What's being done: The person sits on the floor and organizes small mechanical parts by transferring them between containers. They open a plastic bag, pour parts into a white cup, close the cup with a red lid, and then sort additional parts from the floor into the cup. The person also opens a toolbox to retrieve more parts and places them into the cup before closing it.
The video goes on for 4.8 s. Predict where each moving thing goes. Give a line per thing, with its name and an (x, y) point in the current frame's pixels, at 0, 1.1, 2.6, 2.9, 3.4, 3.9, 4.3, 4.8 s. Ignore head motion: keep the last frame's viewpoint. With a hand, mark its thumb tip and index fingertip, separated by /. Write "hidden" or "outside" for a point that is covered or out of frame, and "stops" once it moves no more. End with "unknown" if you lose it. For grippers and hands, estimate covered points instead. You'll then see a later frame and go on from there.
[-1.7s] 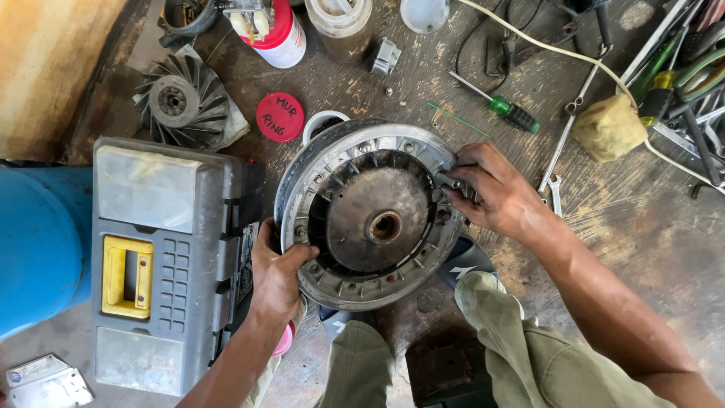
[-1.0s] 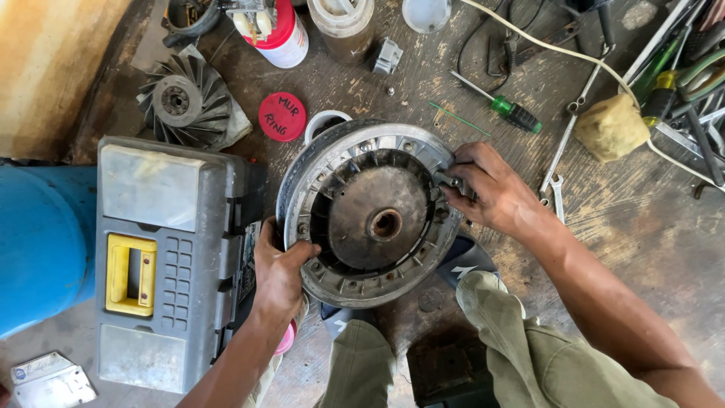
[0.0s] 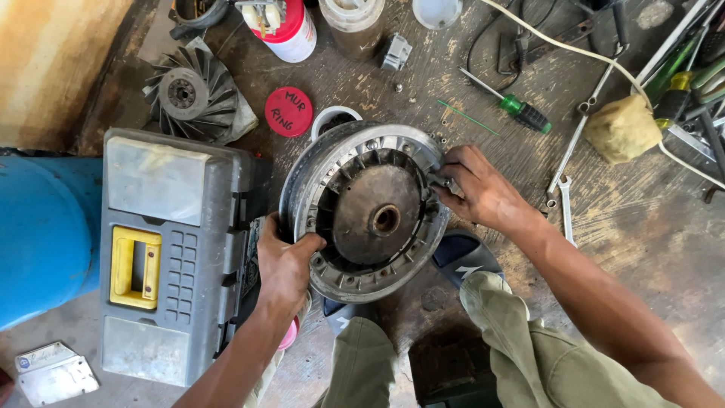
metal wheel rim: (365, 212) (389, 253) (349, 251) (350, 248) (358, 260) (362, 268) stops
small metal spacer sleeve: (439, 180) (473, 145) (469, 140) stops
bunch of small nuts and washers: hidden (416, 177) (416, 172) (418, 168) (416, 168) (398, 176) stops
left hand: (326, 241)/(302, 213) (375, 275)/(370, 237) (325, 278)/(371, 254) (361, 338)/(373, 228) (341, 203)/(322, 172) (336, 206)/(329, 169) stops
right hand: (434, 185)/(440, 174) (475, 154)/(479, 146) (392, 215)/(372, 190) (375, 200)/(372, 168) (367, 197)/(368, 167) (398, 204)/(401, 147) (395, 204)/(385, 173) (400, 191)/(389, 168)

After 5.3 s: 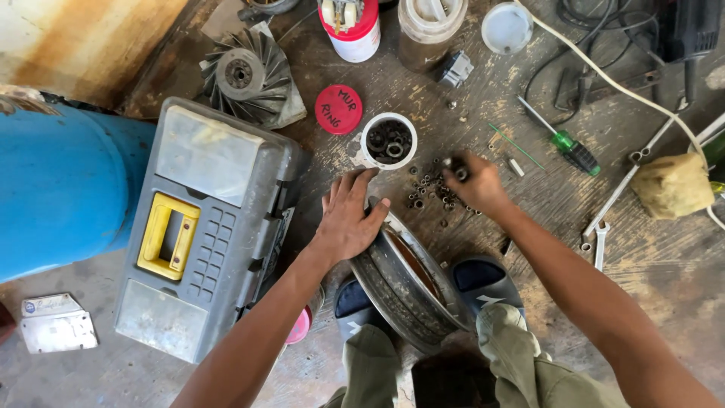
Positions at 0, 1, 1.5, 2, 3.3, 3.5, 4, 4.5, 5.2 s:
bunch of small nuts and washers: (455, 171) (445, 185) (445, 185) (445, 185) (431, 171) (439, 179) (433, 183) (440, 180) (376, 137)
left hand: (386, 202)/(377, 171) (376, 165)/(363, 141) (385, 174)/(362, 139) (384, 178)/(368, 146) (377, 165)/(366, 137) (377, 165)/(366, 138) (373, 162)/(367, 137) (368, 160)/(365, 137) (363, 153)/(364, 134)
right hand: (442, 174)/(450, 157) (366, 131)/(361, 120) (403, 157)/(405, 155) (442, 259)/(439, 253) (413, 190)/(408, 174) (434, 219)/(419, 165) (425, 198)/(417, 181) (427, 188)/(429, 173) (363, 137)/(368, 129)

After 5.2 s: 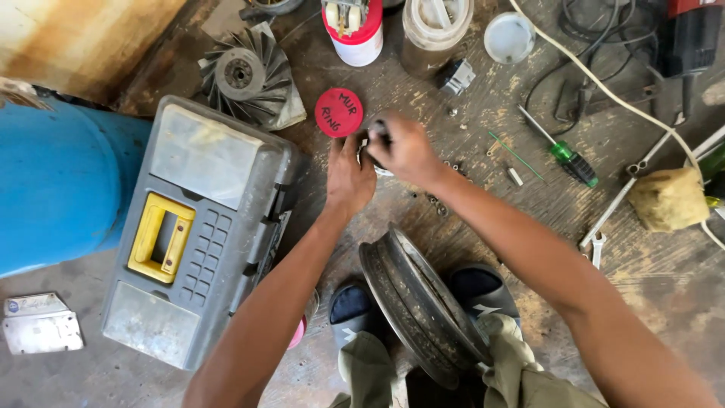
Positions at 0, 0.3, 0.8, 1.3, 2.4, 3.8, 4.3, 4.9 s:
bunch of small nuts and washers: (381, 135) (373, 144) (441, 183) (441, 183) (443, 180) (464, 160) (375, 139) (393, 143)
right hand: (367, 135)/(372, 127) (363, 138)/(373, 131) (441, 130)/(428, 121) (440, 132)/(460, 112) (436, 164)/(458, 123) (449, 158)/(460, 153) (361, 129)/(368, 123) (474, 132)/(471, 125)

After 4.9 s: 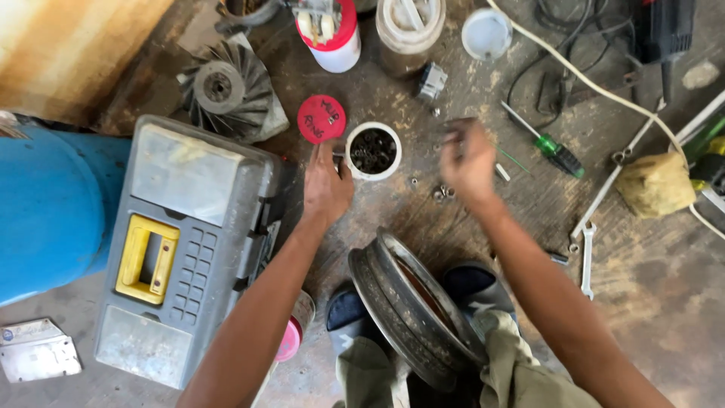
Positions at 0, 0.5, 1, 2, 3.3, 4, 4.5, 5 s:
right hand: (452, 135)/(448, 128) (466, 178)/(455, 163) (459, 203)/(460, 173) (438, 189)/(430, 180) (373, 161)/(371, 150) (439, 205)/(435, 182) (449, 196)/(447, 180) (455, 184)/(462, 169)

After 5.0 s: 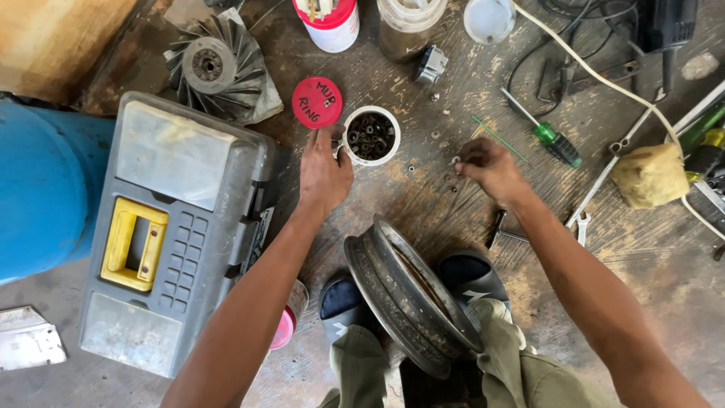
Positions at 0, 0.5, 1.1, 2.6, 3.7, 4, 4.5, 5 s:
right hand: (454, 172)/(461, 158) (448, 178)/(454, 175) (462, 181)/(459, 178) (462, 153)/(460, 156) (377, 141)/(371, 128) (411, 181)/(409, 170) (377, 145)/(382, 142) (427, 107)/(438, 98)

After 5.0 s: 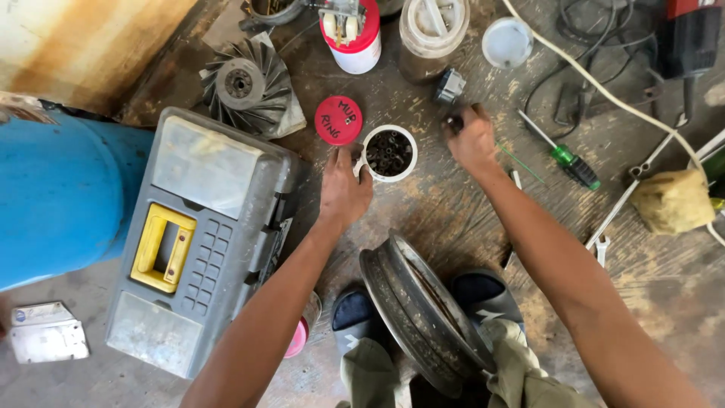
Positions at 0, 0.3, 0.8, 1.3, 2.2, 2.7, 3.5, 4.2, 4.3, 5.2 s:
red lid labeled MUR RING: (338, 120) (338, 120) (338, 120) (338, 120) (338, 120) (338, 120) (333, 114) (346, 101) (373, 111) (335, 117)
translucent white plastic lid: (507, 43) (507, 43) (507, 43) (507, 43) (507, 43) (507, 43) (507, 43) (507, 43) (507, 43) (435, 124)
small metal spacer sleeve: (517, 178) (517, 178) (517, 178) (517, 178) (516, 182) (515, 184) (381, 152) stops
shiny silver nut: (452, 120) (442, 146) (423, 185) (450, 163) (453, 156) (453, 156) (453, 156) (453, 156) (453, 156) hidden
left hand: (364, 169)/(361, 150) (393, 173)/(389, 151) (412, 184)/(411, 180) (340, 128)/(343, 111) (374, 148)/(366, 139) (350, 137)/(351, 129) (344, 140)/(340, 98) (372, 115)/(317, 87) (392, 133)/(352, 90) (355, 104)/(321, 105)
right hand: (441, 125)/(453, 116) (438, 151)/(442, 137) (420, 190)/(423, 177) (449, 169)/(454, 157) (483, 175)/(492, 158) (506, 192)/(518, 176) (420, 177)/(423, 137) (392, 189)/(412, 132) (395, 188)/(415, 133) (425, 158)/(432, 144)

